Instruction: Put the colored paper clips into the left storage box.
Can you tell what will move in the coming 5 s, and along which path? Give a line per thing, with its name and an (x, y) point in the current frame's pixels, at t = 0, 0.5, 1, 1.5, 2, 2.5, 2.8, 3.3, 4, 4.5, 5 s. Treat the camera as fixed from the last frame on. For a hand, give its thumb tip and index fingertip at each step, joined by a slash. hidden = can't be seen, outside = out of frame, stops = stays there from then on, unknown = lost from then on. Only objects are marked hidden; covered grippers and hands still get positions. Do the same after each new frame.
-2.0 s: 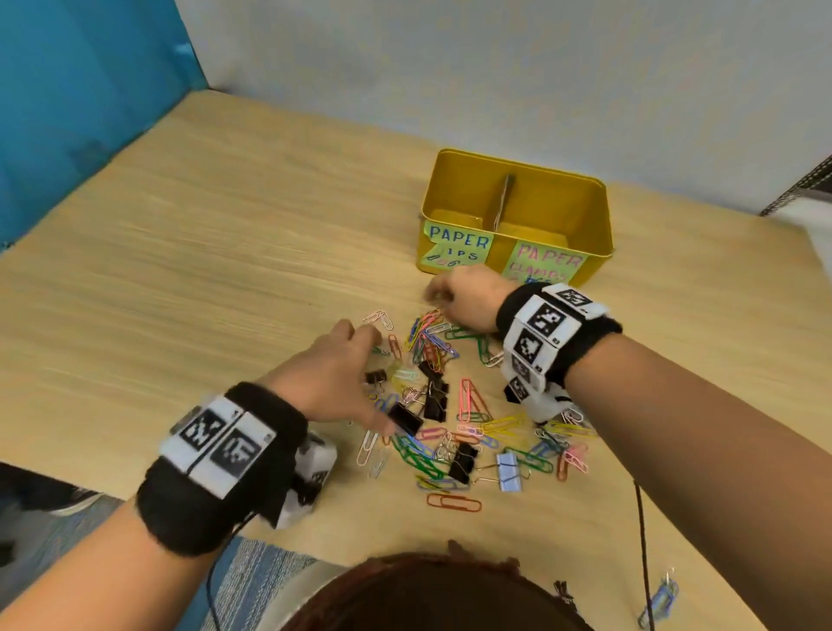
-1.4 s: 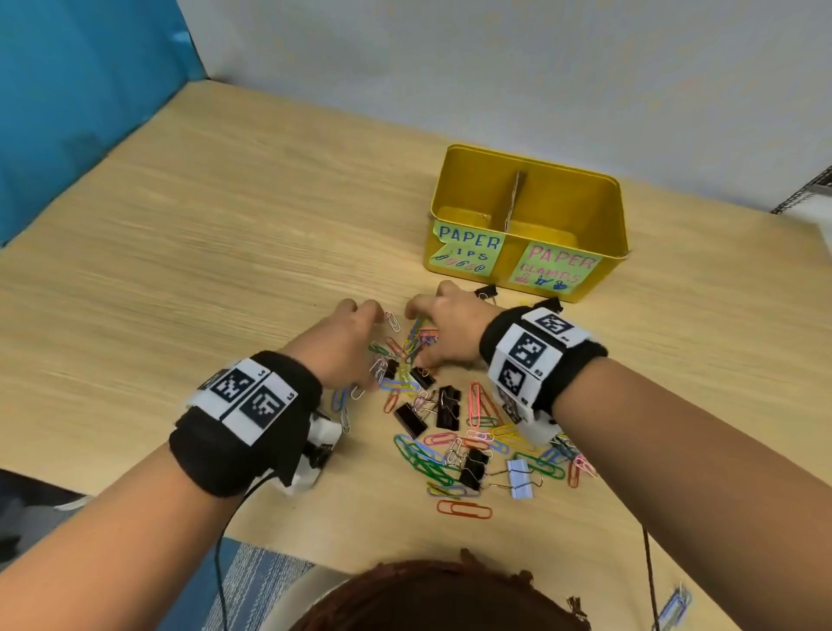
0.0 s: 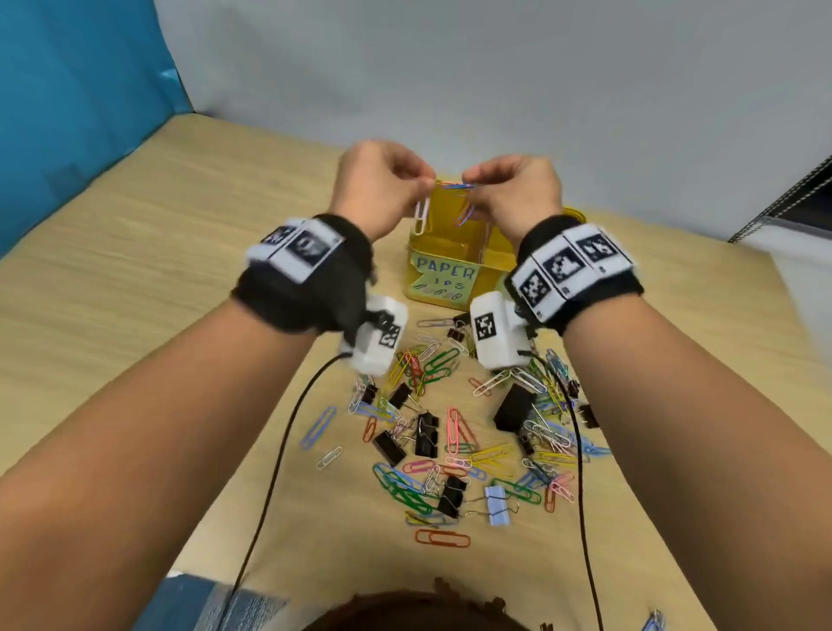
bunch of colored paper clips: hidden (399, 367) (407, 361) (418, 352) (422, 351) (458, 200) hidden hidden hidden hidden hidden
left hand: (431, 184)/(434, 178) (370, 352)/(380, 325) (390, 394)/(396, 345) (405, 352)/(406, 341) (390, 346)/(399, 332) (449, 210)/(448, 190) (430, 272)/(440, 250) (389, 395)/(421, 366) (404, 407)/(421, 356) (444, 401)/(452, 342) (417, 387)/(413, 328)
right hand: (470, 198)/(460, 182) (418, 340)/(399, 331) (425, 375)/(411, 344) (426, 358)/(423, 336) (441, 349)/(439, 342) (473, 188)/(464, 181) (455, 247)/(442, 241) (434, 359)/(389, 360) (469, 393)/(440, 346) (472, 366)/(460, 324) (487, 357)/(456, 315)

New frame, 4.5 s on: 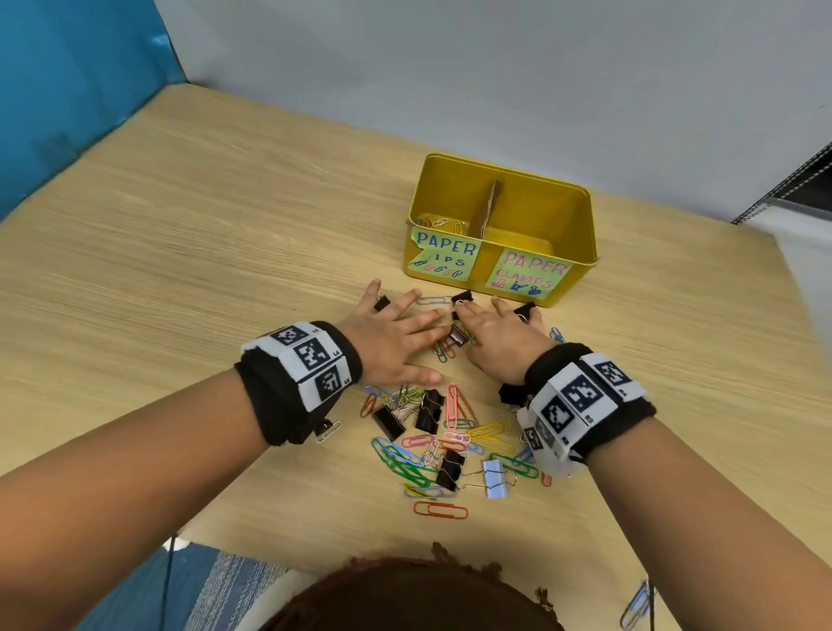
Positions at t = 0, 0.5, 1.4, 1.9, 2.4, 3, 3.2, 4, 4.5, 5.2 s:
light blue binder clip: (494, 479) (494, 479) (494, 479) (494, 479) (494, 479) (494, 479) (494, 479) (496, 481) (624, 483) (653, 455)
black binder clip: (450, 470) (450, 470) (450, 470) (450, 470) (450, 470) (450, 470) (450, 470) (459, 467) (561, 505) (651, 485)
black binder clip: (389, 423) (389, 423) (389, 423) (389, 423) (376, 424) (380, 292) stops
black binder clip: (429, 411) (429, 411) (429, 411) (429, 411) (421, 296) stops
blue paper clips: (636, 605) (636, 605) (636, 605) (636, 605) (636, 605) (636, 605) (636, 605) (636, 605) (636, 605) (578, 555)
left hand: (442, 376)/(451, 319) (416, 362)/(412, 304) (402, 345)/(389, 268) (386, 411)/(406, 380) (380, 434)/(387, 417) (316, 391)/(346, 369) (378, 402)/(397, 370) (453, 470)/(437, 440) (583, 497)/(577, 491) (505, 454)/(525, 451)
right hand: (471, 342)/(460, 301) (487, 334)/(456, 293) (459, 348)/(429, 332) (446, 384)/(403, 373) (435, 304)/(433, 290) (451, 360)/(434, 342) (452, 380)/(430, 366) (484, 480)/(506, 456) (644, 470)/(638, 486) (581, 546)/(590, 543)

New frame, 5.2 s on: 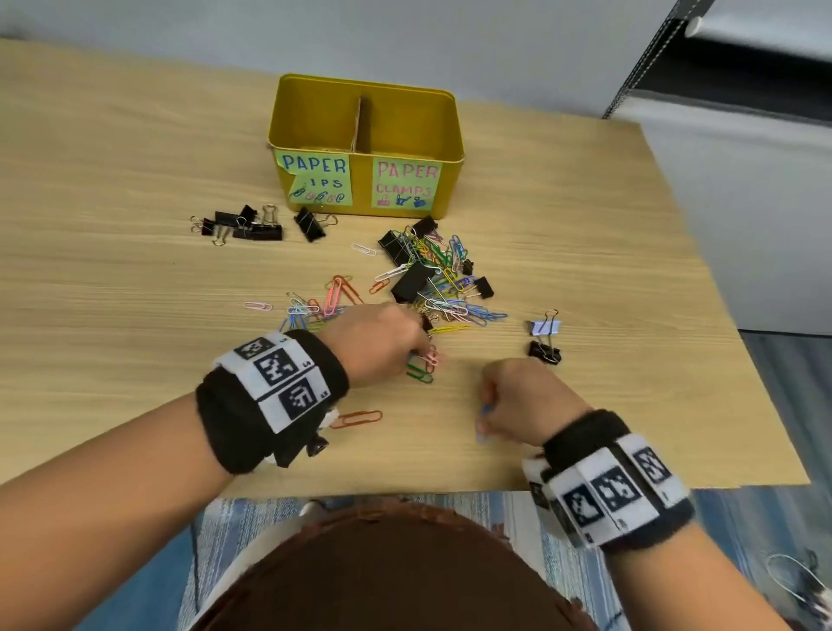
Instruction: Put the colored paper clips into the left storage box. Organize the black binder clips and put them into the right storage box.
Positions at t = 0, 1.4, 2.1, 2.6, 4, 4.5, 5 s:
large black binder clip: (412, 282) (412, 282) (412, 282) (412, 282) hidden (351, 222) (346, 224)
bunch of colored paper clips: hidden (343, 305) (325, 95) hidden (316, 147) stops
left hand: (409, 353)/(430, 348) (325, 320)/(330, 297) (292, 118)/(291, 91) (337, 104)/(338, 81) (295, 223)/(291, 189) (367, 241)/(362, 200) (360, 245)/(355, 205)
right hand: (489, 415)/(489, 406) (346, 329)/(343, 286) (330, 92)/(342, 70) (361, 89)/(354, 98) (380, 238)/(386, 229) (370, 225)/(371, 233) (365, 248)/(359, 209)

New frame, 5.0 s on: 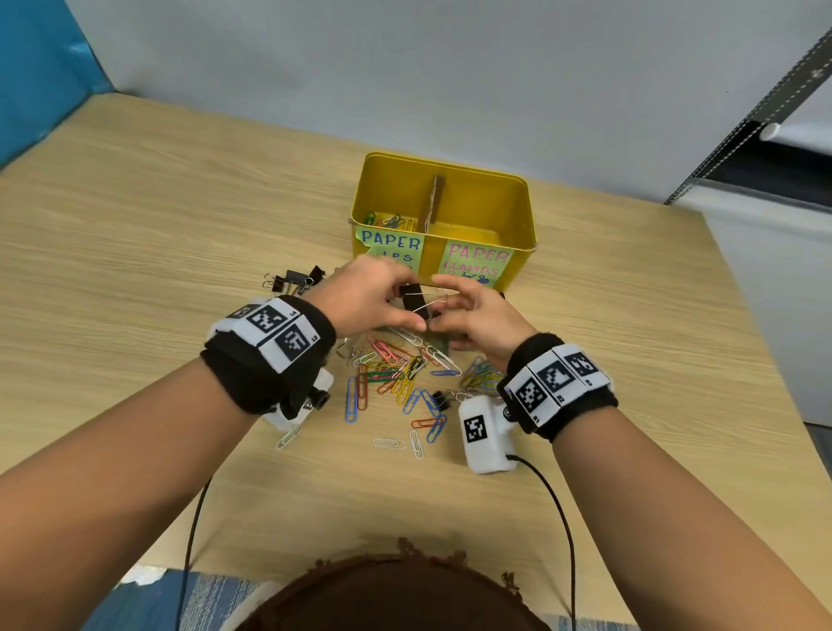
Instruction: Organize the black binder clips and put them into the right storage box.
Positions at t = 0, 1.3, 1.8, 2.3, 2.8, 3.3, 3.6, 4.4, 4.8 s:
large black binder clip: (413, 301) hidden (356, 299) stops
black binder clip: hidden hidden hidden (494, 304) (470, 329) (445, 353) (444, 344) (397, 296) (397, 296)
small black binder clip: (439, 399) (439, 399) (439, 399) (439, 399) (439, 399) (439, 399) (439, 399) (474, 429) (489, 442)
left hand: (427, 325)/(424, 281) (394, 321)/(426, 294) (396, 351)/(413, 347) (379, 368)/(396, 364) (441, 344)/(475, 321) (443, 341)/(434, 337) (457, 359)/(436, 339) (449, 410)/(454, 397) (497, 426)/(494, 429)
right hand: (428, 324)/(425, 283) (494, 316)/(470, 314) (468, 319)/(444, 299) (508, 353)/(470, 333) (507, 355)/(489, 344) (486, 358)/(456, 305) (489, 355)/(466, 295) (480, 378)/(478, 358) (540, 364)/(519, 357)

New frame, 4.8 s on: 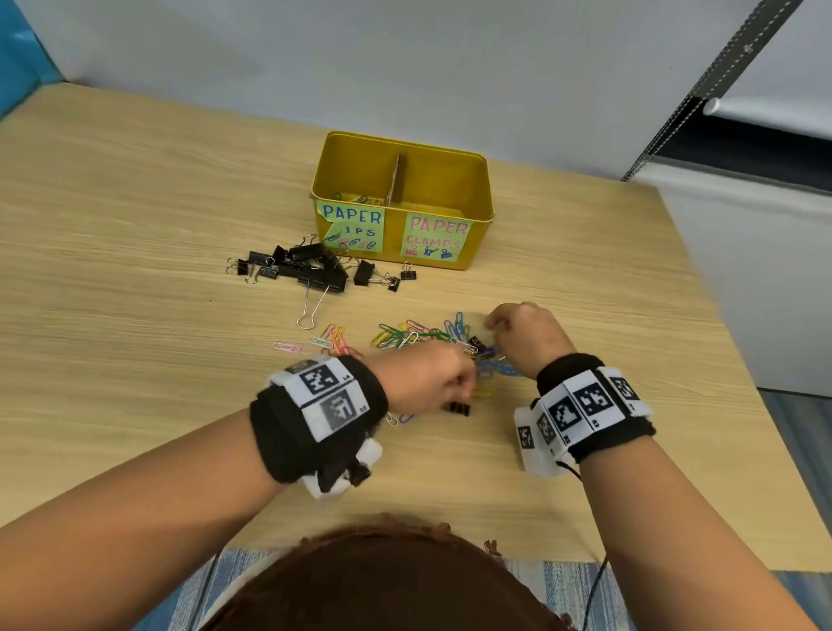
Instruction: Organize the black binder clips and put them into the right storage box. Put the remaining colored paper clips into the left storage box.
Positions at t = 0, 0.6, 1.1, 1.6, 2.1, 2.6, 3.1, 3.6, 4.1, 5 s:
small black binder clip: (459, 407) (465, 438) stops
small black binder clip: (477, 343) (486, 324) (492, 309) stops
bunch of colored paper clips: hidden hidden hidden hidden (388, 372) (375, 368) (373, 369) (380, 363) (377, 337) (359, 240)
left hand: (464, 389)/(461, 393) (437, 380)/(452, 326) (448, 382)/(477, 349) (426, 374)/(455, 336) (336, 375)/(351, 321) (270, 388)/(294, 352) (329, 411)/(321, 326) (368, 413)/(354, 324) (350, 348)/(360, 345) (354, 185)/(350, 149)
right hand: (504, 331)/(486, 327) (459, 348)/(458, 340) (500, 339)/(495, 335) (543, 328)/(530, 329) (440, 358)/(427, 343) (438, 379)/(423, 338) (410, 403)/(411, 331) (403, 392)/(396, 327) (400, 346)/(394, 336) (381, 137)/(353, 137)

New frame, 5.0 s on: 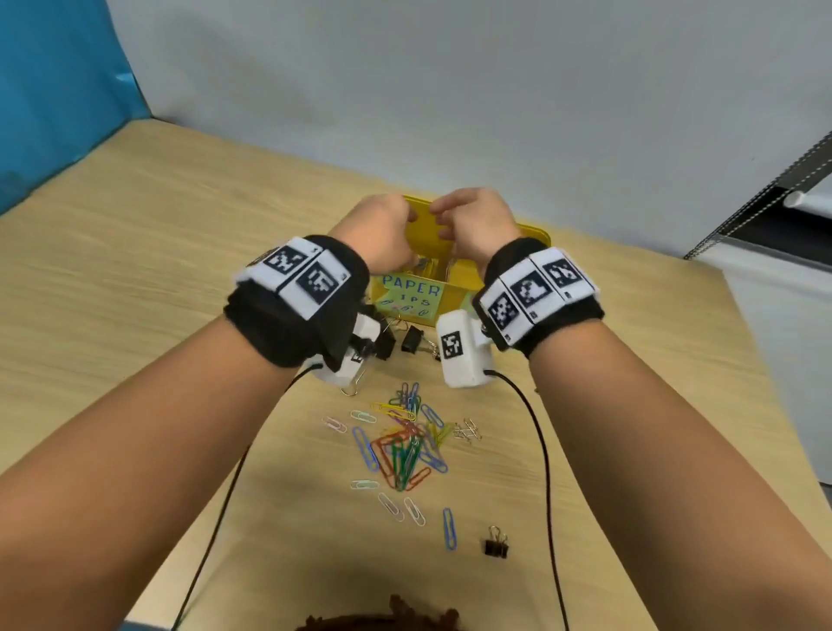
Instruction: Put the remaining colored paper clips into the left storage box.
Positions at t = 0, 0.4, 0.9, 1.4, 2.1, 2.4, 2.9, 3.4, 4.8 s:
bunch of colored paper clips: (414, 313) (412, 266) hidden hidden hidden hidden hidden hidden hidden
bunch of colored paper clips: (404, 444) (404, 444) (406, 454) (413, 450) (415, 434) (431, 341) hidden hidden hidden
bunch of colored paper clips: hidden hidden hidden hidden hidden (401, 453) (401, 453) (402, 472) (413, 460)
left hand: (418, 259)/(417, 221) (406, 425)/(432, 396) (386, 507)/(397, 422) (402, 513)/(393, 429) (379, 453)/(388, 444) (390, 380)/(393, 363) (412, 271)/(419, 233) (358, 471)/(384, 447) (394, 473)/(393, 462)
right hand: (451, 213)/(423, 213) (479, 407)/(465, 407) (424, 487)/(433, 432) (422, 489)/(434, 422) (432, 443)/(428, 438) (446, 346)/(446, 331) (452, 237)/(428, 226) (432, 442)/(397, 451) (427, 469)/(425, 448)

